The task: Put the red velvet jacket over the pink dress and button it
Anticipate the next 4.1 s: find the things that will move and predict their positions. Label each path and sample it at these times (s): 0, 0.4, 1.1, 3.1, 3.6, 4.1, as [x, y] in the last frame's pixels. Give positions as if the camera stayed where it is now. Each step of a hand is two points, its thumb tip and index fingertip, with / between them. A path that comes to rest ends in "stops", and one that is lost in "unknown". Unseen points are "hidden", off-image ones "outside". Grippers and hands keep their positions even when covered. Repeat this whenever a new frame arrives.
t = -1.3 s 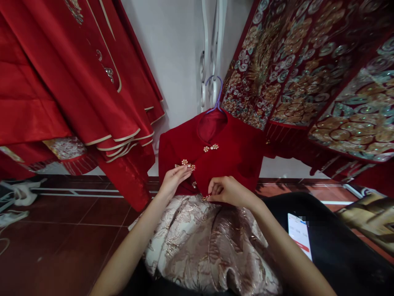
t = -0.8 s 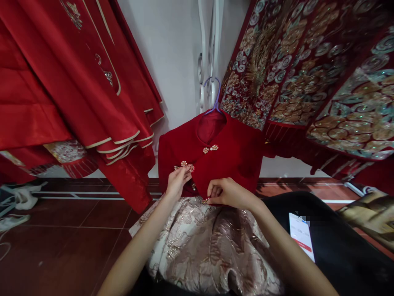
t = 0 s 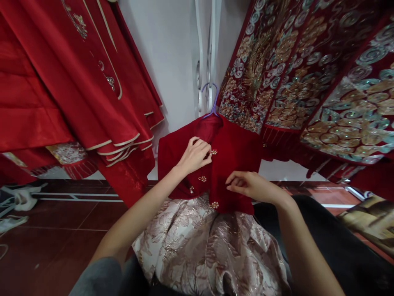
red velvet jacket: [211, 168] [211, 167] [211, 139] [181, 164] stops
pink brocade dress: [206, 247] [206, 247] [206, 247] [205, 224] [207, 231] [209, 231]
purple clothes hanger: [213, 113] [213, 113] [213, 113] [213, 113] [213, 113] [215, 126]
left hand: [211, 155]/[213, 155] [212, 152]/[212, 151] [182, 134]/[185, 129] [167, 153]/[162, 158] [219, 162]/[214, 164] [219, 167]/[214, 169]
right hand: [228, 188]/[228, 186] [218, 148]/[215, 140] [240, 133]/[243, 125] unknown

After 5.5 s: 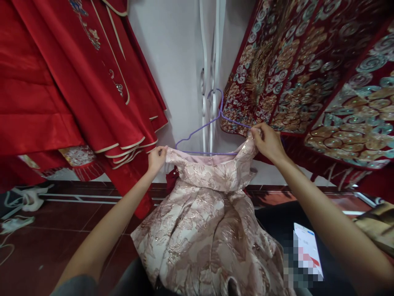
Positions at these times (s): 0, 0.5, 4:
red velvet jacket: [172, 179] [172, 179] [206, 154]
left hand: [167, 147]/[168, 151] [169, 146]/[169, 148] [174, 123]/[174, 123]

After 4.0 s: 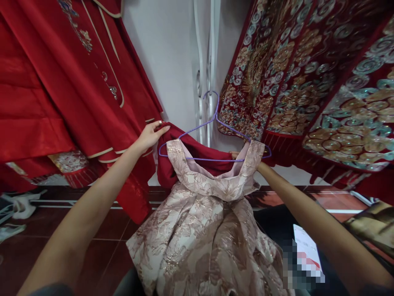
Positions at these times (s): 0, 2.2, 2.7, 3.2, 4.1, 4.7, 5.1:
red velvet jacket: [203, 158] [197, 160] [200, 159] [211, 155] [214, 153] [219, 163] [214, 165]
left hand: [170, 127]/[171, 126] [183, 136]/[181, 138] [175, 134]/[175, 136] [169, 132]/[169, 134] [179, 145]/[176, 142] [205, 166]/[207, 157] [205, 164]/[204, 161]

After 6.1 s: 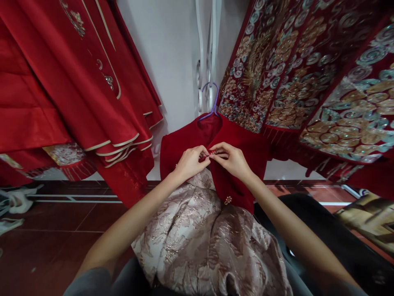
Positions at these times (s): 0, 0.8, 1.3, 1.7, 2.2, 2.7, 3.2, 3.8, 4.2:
left hand: [208, 159]/[209, 157] [203, 174]/[208, 157] [184, 178]/[186, 173] [212, 200]/[219, 191] [198, 175]/[200, 178] [189, 174]/[184, 171] [184, 171]/[183, 167] stops
right hand: [212, 156]/[212, 151] [213, 173]/[220, 153] [240, 164]/[238, 166] [223, 170]/[220, 170] [207, 177]/[207, 171] [202, 180]/[204, 174] [198, 174]/[195, 170] [190, 168]/[186, 166] [189, 167]/[185, 165]

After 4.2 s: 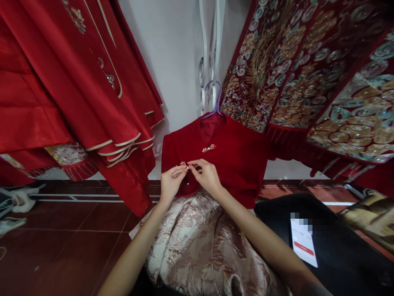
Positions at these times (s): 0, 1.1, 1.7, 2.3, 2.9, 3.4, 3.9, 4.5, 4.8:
left hand: [188, 171]/[187, 167] [195, 183]/[197, 181] [203, 190]/[203, 188] [204, 188]/[202, 186] [201, 189]/[203, 186] [200, 186]/[199, 181] [206, 190]/[201, 189] [206, 190]/[201, 190] [209, 194]/[204, 193]
right hand: [191, 166]/[187, 164] [211, 192]/[211, 189] [206, 185]/[207, 182] [208, 186]/[207, 184] [207, 185]/[206, 183] [214, 185]/[213, 181] [208, 188]/[207, 184] [209, 190]/[206, 187] [212, 192]/[209, 191]

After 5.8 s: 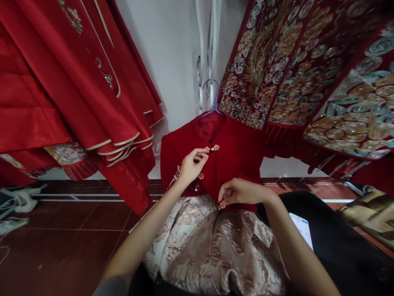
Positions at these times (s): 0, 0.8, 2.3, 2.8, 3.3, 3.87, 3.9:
red velvet jacket: [212, 163] [213, 162] [215, 146] [215, 168] stops
pink brocade dress: [207, 243] [207, 243] [208, 218] [207, 221] [207, 223] [206, 228] [207, 228]
left hand: [207, 156]/[209, 154] [212, 150]/[212, 147] [168, 135]/[172, 138] [174, 135]/[175, 134] [171, 135]/[169, 135] [187, 159]/[184, 160] [192, 159]/[190, 159]
right hand: [223, 204]/[219, 203] [211, 146]/[208, 135] [247, 147]/[250, 150] [254, 149]/[258, 140] [258, 139]/[259, 141] [260, 175]/[266, 179] [259, 174]/[265, 178]

